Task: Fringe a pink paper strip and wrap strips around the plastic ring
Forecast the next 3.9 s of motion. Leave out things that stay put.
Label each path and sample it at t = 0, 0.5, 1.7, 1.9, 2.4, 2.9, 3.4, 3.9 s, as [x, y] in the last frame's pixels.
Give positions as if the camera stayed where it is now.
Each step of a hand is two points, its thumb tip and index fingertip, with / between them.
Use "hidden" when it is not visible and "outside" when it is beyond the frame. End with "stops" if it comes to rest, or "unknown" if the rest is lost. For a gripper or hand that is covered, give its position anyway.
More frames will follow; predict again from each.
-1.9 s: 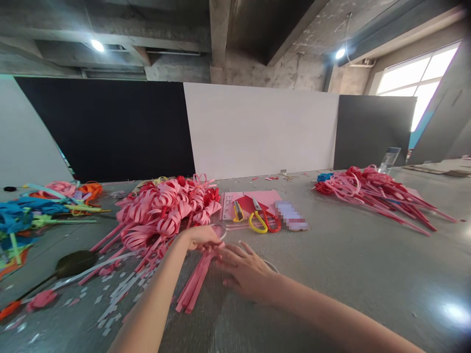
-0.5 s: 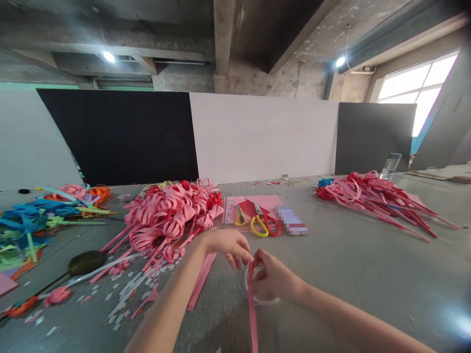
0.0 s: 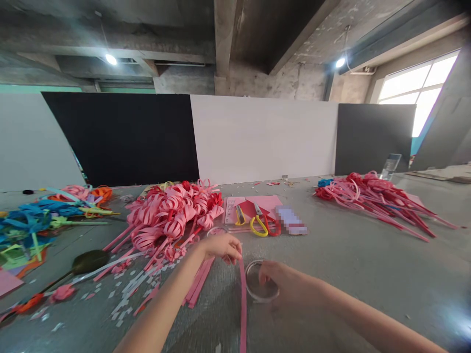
pink paper strip: [244, 304] [261, 301] [255, 299] [254, 299] [245, 301] [250, 302] [258, 304] [256, 306]
ring-shaped roll of white tape: [263, 280] [268, 248] [266, 254] [266, 254] [271, 256] [274, 257] stops
left hand: [242, 260]/[241, 258] [256, 261]/[250, 259] [251, 261]/[256, 257] [251, 260]/[256, 260] [255, 264]/[258, 267] [257, 264]/[255, 264] [258, 270]/[254, 270] [255, 274]/[257, 272]
right hand: [268, 305]/[264, 286] [267, 258]/[266, 262] [265, 264]/[261, 266] [263, 265]/[261, 267] [266, 263]/[259, 264] [267, 268]/[258, 267] [263, 266]/[262, 269] [262, 269]/[262, 274]

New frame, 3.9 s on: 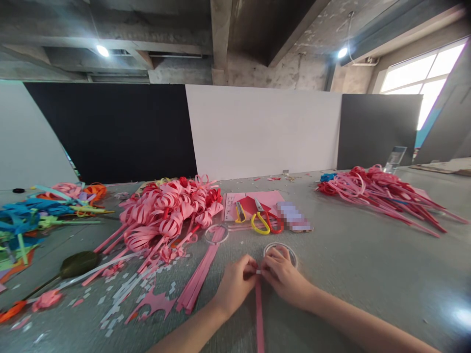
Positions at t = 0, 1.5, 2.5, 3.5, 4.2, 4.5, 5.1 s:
pink paper strip: [259, 312] [260, 313] [262, 312] [251, 312] [261, 303] [264, 271] [273, 303]
left hand: [257, 276]/[260, 274] [256, 272]/[263, 266] [258, 276]/[264, 283] [254, 261]/[255, 271] [266, 274]/[264, 274] [254, 271]/[270, 272] [269, 305]/[283, 299]
right hand: [265, 270]/[264, 276] [268, 268]/[262, 267] [268, 277]/[268, 285] [261, 282]/[263, 273] [272, 258]/[275, 261] [278, 251]/[274, 263] [271, 261]/[275, 263]

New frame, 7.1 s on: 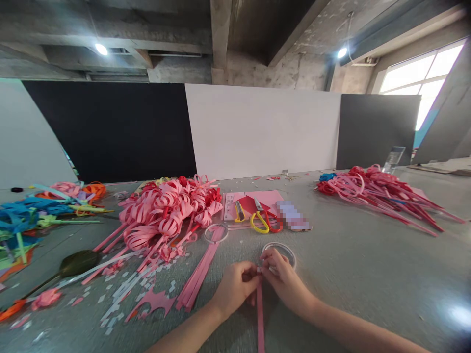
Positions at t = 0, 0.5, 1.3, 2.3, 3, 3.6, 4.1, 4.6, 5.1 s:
pink paper strip: [260, 312] [260, 311] [258, 310] [258, 309] [251, 302] [253, 304] [252, 304] [249, 302] [255, 285]
ring-shaped roll of white tape: [278, 258] [278, 258] [278, 257] [279, 257] [273, 258] [277, 261] [270, 260] [272, 261] [272, 267]
left hand: [266, 274]/[263, 281] [265, 274]/[263, 281] [259, 269]/[261, 276] [258, 274]/[257, 281] [244, 253]/[242, 263] [243, 253]/[242, 262] [245, 252]/[243, 263] [247, 252]/[245, 260] [245, 251]/[243, 257]
right hand: [266, 267]/[262, 262] [266, 266]/[262, 263] [266, 268]/[262, 264] [267, 274]/[265, 279] [267, 275]/[254, 265] [273, 271]/[255, 250] [272, 272]/[265, 273] [268, 273]/[263, 276] [265, 278]/[261, 281]

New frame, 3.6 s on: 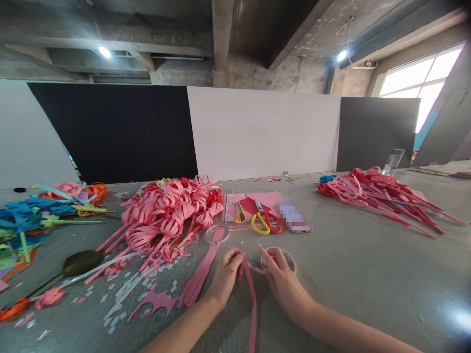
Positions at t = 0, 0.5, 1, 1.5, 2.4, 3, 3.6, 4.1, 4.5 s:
pink paper strip: [254, 304] [254, 304] [250, 302] [256, 286] [256, 252] [258, 245] [263, 240] [263, 236] [261, 236]
ring-shaped roll of white tape: [278, 262] [271, 260] [273, 262] [273, 268] [270, 275] stops
left hand: [245, 253]/[244, 263] [247, 252]/[244, 264] [248, 253]/[247, 260] [246, 252]/[244, 257] [233, 247]/[231, 253] [234, 253]/[241, 246] [249, 258]/[253, 243] [254, 251]/[256, 241] [254, 243]/[258, 237]
right hand: [273, 271]/[256, 250] [273, 273]/[266, 274] [269, 274]/[264, 277] [266, 278]/[262, 282] [282, 249]/[280, 250] [289, 251]/[277, 255] [283, 246]/[274, 240] [283, 243]/[276, 235] [275, 231]/[271, 229]

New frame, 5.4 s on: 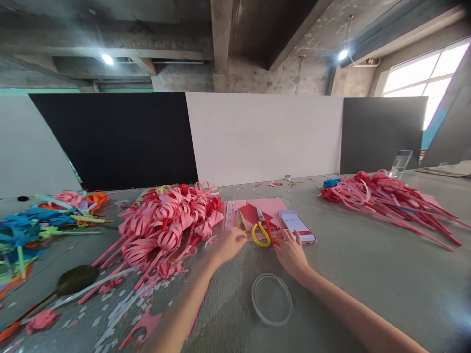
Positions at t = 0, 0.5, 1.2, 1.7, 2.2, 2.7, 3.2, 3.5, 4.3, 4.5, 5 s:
ring-shaped roll of white tape: [272, 299] [272, 299] [272, 299] [271, 288] [270, 276] [269, 279] [286, 277] [284, 278] [280, 280] stops
pink paper strip: hidden hidden [230, 306] [239, 317] [271, 342] [269, 339] [272, 341] [267, 344] [261, 344] stops
left hand: [243, 242]/[247, 244] [212, 272]/[208, 273] [215, 273]/[213, 273] [236, 274]/[235, 266] [269, 322]/[260, 292] [252, 294]/[253, 301] [256, 315]/[258, 290] [256, 308]/[261, 309] [256, 304]/[254, 301] stops
right hand: [278, 243]/[273, 242] [234, 283]/[223, 273] [238, 339]/[227, 313] [274, 306]/[267, 305] [273, 289]/[266, 292] [271, 299]/[256, 288] [275, 283]/[269, 286] [273, 288]/[268, 295] [268, 299]/[266, 306] stops

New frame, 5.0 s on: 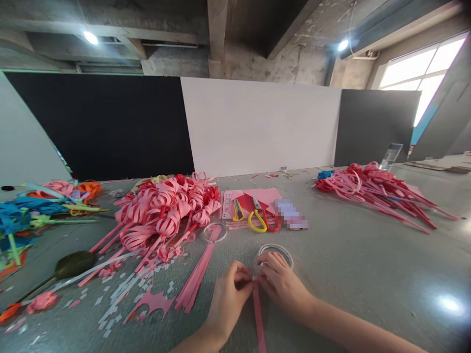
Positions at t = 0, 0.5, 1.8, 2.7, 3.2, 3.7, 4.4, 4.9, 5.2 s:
pink paper strip: [258, 315] [257, 315] [261, 316] [259, 315] [263, 315] [268, 315] [259, 295] [269, 298] [270, 299]
left hand: [254, 282]/[251, 278] [253, 279]/[252, 281] [252, 284]/[260, 292] [251, 275]/[253, 287] [251, 267]/[251, 281] [252, 267]/[250, 280] [256, 284]/[254, 280] [258, 299]/[263, 306] [257, 304]/[267, 307]
right hand: [263, 276]/[261, 282] [261, 276]/[261, 282] [266, 283]/[262, 290] [268, 282]/[266, 290] [265, 289]/[263, 285] [267, 289]/[263, 285] [272, 262]/[272, 260] stops

